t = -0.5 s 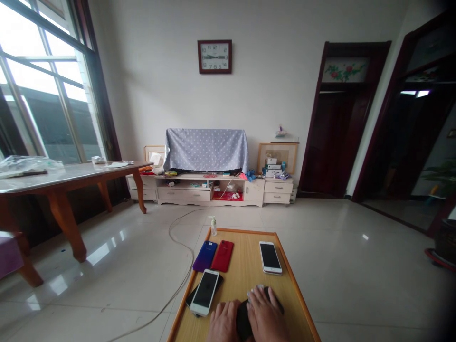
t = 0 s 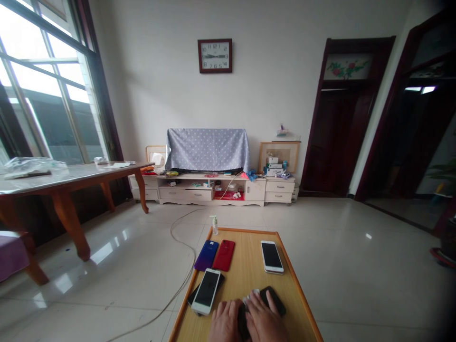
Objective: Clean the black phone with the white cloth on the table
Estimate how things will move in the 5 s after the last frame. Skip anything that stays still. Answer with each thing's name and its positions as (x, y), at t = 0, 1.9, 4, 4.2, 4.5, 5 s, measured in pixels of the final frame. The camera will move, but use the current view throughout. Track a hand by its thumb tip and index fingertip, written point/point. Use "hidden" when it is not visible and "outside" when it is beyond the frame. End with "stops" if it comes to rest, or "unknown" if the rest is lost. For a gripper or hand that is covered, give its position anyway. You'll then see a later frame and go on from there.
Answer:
white cloth: (250, 297) (264, 308) (269, 308) (270, 305) (262, 288) (272, 304)
left hand: (248, 333)/(244, 309) (248, 341)/(245, 310) stops
right hand: (248, 312)/(243, 299) (258, 336)/(253, 317) (266, 332)/(260, 314) (266, 328)/(260, 310) (254, 304)/(252, 290) (266, 322)/(260, 305)

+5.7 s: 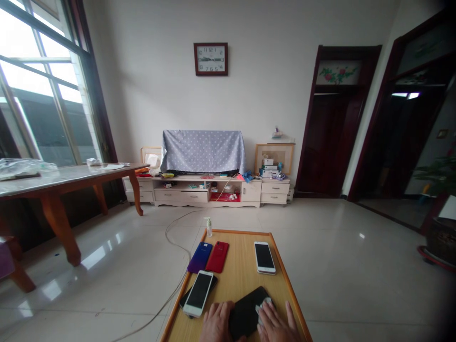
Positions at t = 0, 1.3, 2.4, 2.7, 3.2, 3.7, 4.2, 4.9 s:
white cloth: hidden (260, 294) (243, 293) (240, 297) (246, 302) (251, 306) (254, 309) (262, 295)
left hand: outside/(235, 310) outside/(235, 308) (229, 325)/(233, 308) (230, 326)/(233, 308) (236, 337)/(233, 309) (237, 339)/(234, 310) stops

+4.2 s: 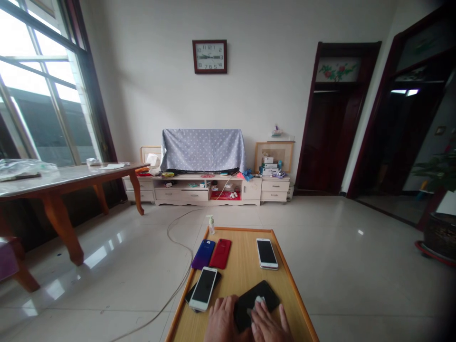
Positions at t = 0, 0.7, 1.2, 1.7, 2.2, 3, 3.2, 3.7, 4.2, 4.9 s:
white cloth: (259, 302) (266, 289) (256, 287) (251, 285) (246, 289) (262, 293) (252, 297) (253, 285) (262, 287) (252, 301)
right hand: (253, 323)/(248, 309) (257, 305)/(255, 293) (248, 303)/(247, 291) (245, 297)/(244, 287) (238, 305)/(235, 295) (253, 317)/(250, 302) (248, 319)/(242, 307) (248, 300)/(243, 293) (253, 305)/(250, 295) (251, 327)/(245, 309)

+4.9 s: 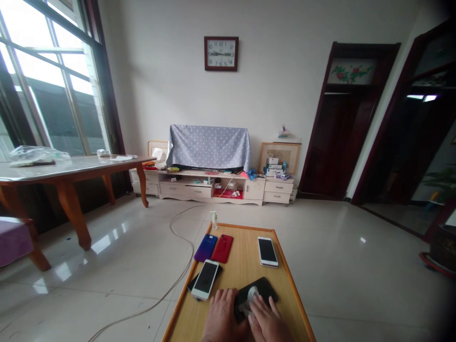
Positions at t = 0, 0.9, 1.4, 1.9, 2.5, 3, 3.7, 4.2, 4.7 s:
white cloth: (252, 294) (253, 297) (238, 290) (242, 299) (243, 301) (242, 289) (255, 277) (252, 282) (242, 299)
left hand: (244, 322)/(240, 299) (241, 327)/(236, 295) (234, 317)/(236, 291) (234, 323)/(234, 290) (235, 323)/(235, 290) (238, 321)/(236, 289) (237, 325)/(236, 289) (238, 324)/(237, 289) (239, 321)/(237, 292)
right hand: (250, 318)/(245, 301) (250, 322)/(245, 307) (237, 305)/(227, 297) (241, 318)/(232, 308) (242, 322)/(233, 313) (245, 300)/(237, 290) (255, 286)/(251, 278) (250, 293)/(246, 284) (239, 323)/(234, 311)

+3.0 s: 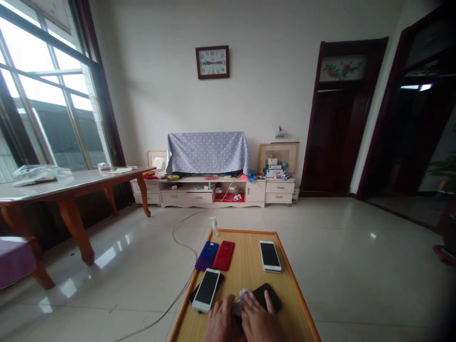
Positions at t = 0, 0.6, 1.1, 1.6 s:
white cloth: (242, 298) (256, 284) (252, 290) (244, 309)
right hand: (245, 310)/(237, 300) (256, 294)/(252, 286) (250, 303)/(247, 292) (241, 336)/(236, 323)

